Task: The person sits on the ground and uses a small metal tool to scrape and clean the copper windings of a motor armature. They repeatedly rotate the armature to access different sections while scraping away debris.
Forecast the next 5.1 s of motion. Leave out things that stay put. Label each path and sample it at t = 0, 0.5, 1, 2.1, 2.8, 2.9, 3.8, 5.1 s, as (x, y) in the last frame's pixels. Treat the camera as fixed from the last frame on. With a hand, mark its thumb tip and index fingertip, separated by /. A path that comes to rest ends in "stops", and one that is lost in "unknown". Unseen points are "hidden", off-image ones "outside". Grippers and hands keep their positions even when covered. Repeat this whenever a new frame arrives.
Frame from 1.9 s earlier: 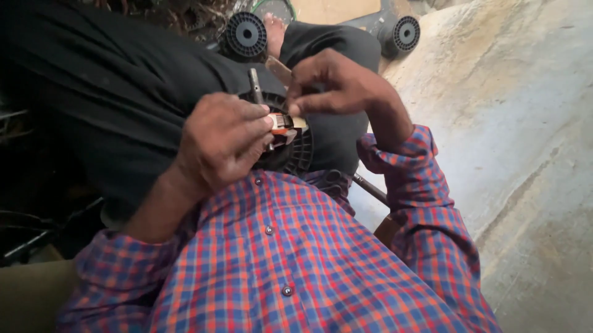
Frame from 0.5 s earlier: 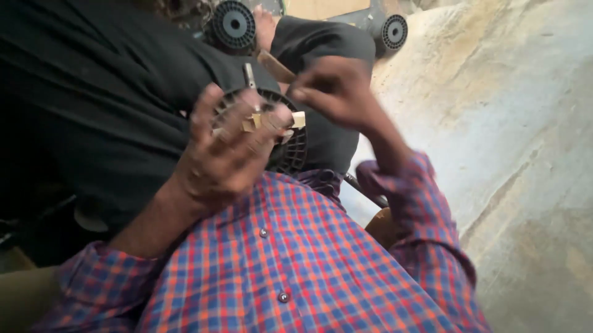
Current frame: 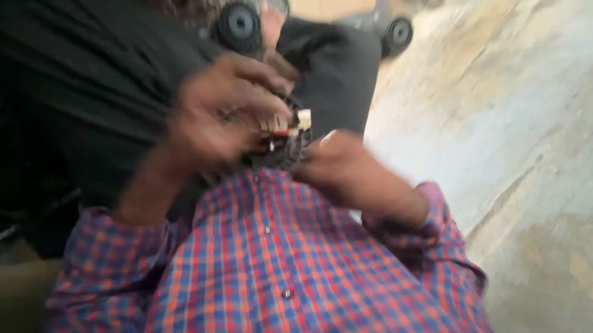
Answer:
motor armature with metal shaft and copper windings: (269, 128) (274, 122) (272, 117) (265, 119) (263, 121) (266, 123) (269, 121) (280, 117)
left hand: (266, 125)/(275, 113) (305, 80)/(291, 63) (268, 146)/(269, 139) (285, 91)/(285, 79) (287, 93)/(287, 78) (277, 98)/(276, 85) (281, 127)/(281, 82) (269, 137)/(279, 89)
right hand: (297, 176)/(286, 169) (291, 42)/(304, 33) (290, 80)/(297, 75) (290, 99)/(293, 95) (291, 122)/(292, 121) (298, 175)/(288, 166) (292, 109)/(299, 101) (376, 73)/(391, 66)

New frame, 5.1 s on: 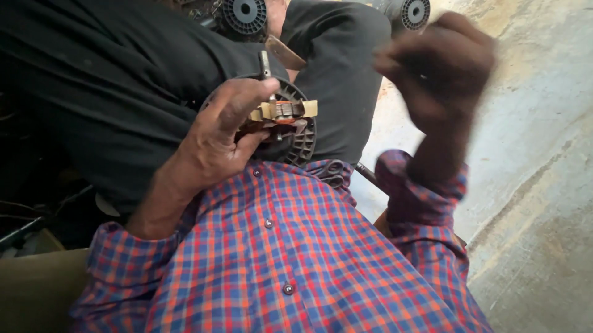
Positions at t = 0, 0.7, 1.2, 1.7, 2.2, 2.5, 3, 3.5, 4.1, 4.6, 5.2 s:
motor armature with metal shaft and copper windings: (273, 114) (272, 102) (271, 121) (269, 111) (267, 111) (271, 111) (260, 101) (266, 109) (270, 109) (268, 107) (261, 111)
left hand: (266, 134)/(267, 86) (263, 115)/(269, 91) (264, 128)/(269, 114) (266, 123)/(264, 97) (274, 135)/(273, 123) (293, 67)/(293, 53) (262, 123)/(260, 116) (275, 95)/(277, 84) (295, 68)/(278, 54) (280, 128)/(280, 118) (265, 51)/(269, 45)
right hand: (373, 61)/(388, 53) (311, 148)/(309, 66) (349, 76)/(373, 40) (300, 114)/(289, 98) (314, 94)/(315, 87) (289, 23)/(299, 19) (293, 80)/(297, 74) (295, 154)/(282, 146) (293, 36)/(299, 34) (295, 83)/(299, 75) (298, 126)/(299, 117)

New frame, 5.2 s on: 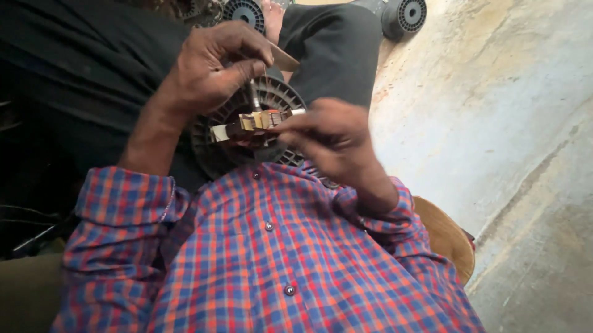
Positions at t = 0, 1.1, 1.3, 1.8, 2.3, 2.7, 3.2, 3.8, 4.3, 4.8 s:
left hand: (259, 67)/(263, 62) (262, 146)/(259, 115) (261, 133)/(252, 119) (261, 142)/(262, 133) (270, 98)/(274, 87) (265, 140)/(262, 136) (273, 129)/(274, 114) (269, 115)/(279, 102) (284, 95)/(282, 77) (259, 144)/(257, 135)

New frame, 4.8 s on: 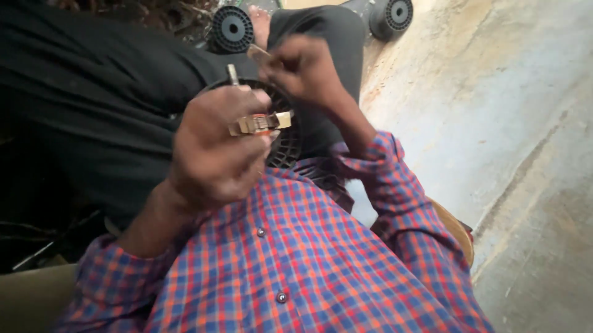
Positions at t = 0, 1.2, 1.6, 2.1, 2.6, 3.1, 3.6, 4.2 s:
motor armature with metal shaft and copper windings: (249, 125) (241, 131) (243, 130) (239, 140) (238, 137) (244, 135) (243, 136) (239, 140)
left hand: (247, 146)/(245, 137) (251, 110)/(250, 94) (245, 152)/(246, 144) (258, 144)/(258, 132) (252, 120)/(257, 103) (247, 107)/(239, 97) (252, 158)/(253, 143) (248, 126)/(253, 110)
right hand: (262, 74)/(268, 70) (266, 108)/(268, 104) (272, 95)/(274, 89) (280, 169)/(272, 161) (264, 152)/(261, 148) (251, 52)/(262, 50) (293, 142)/(293, 132) (258, 164)/(257, 160)

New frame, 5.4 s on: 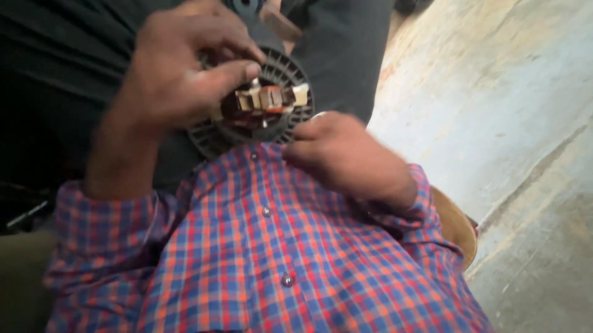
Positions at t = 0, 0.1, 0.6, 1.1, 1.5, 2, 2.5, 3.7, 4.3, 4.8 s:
left hand: (256, 83)/(262, 72) (261, 112)/(271, 107) (282, 65)/(268, 55) (267, 122)/(268, 111) (265, 91)/(258, 86) (272, 124)/(270, 109) (275, 61)/(274, 52) (270, 121)/(271, 110) (259, 86)/(266, 69) (278, 77)/(276, 67)
right hand: (295, 160)/(288, 150) (321, 159)/(307, 139) (286, 14)/(290, 16) (315, 114)/(316, 104) (274, 30)/(277, 22) (314, 104)/(311, 94) (282, 58)/(284, 56) (316, 106)/(321, 96) (298, 147)/(286, 140) (287, 17)/(293, 11)

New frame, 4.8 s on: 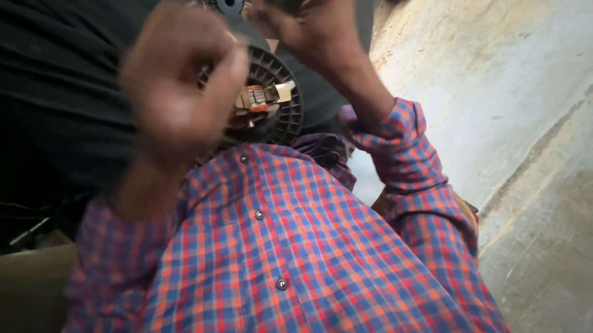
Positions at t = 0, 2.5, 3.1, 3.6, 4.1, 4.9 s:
left hand: (255, 76)/(252, 67) (267, 48)/(260, 24) (252, 108)/(244, 110) (259, 116)/(257, 100) (260, 58)/(252, 44) (250, 125)/(248, 122)
right hand: (263, 14)/(269, 7) (255, 4)/(262, 7) (261, 33)/(263, 30) (306, 123)/(299, 113) (276, 13)/(279, 20) (294, 94)/(294, 83)

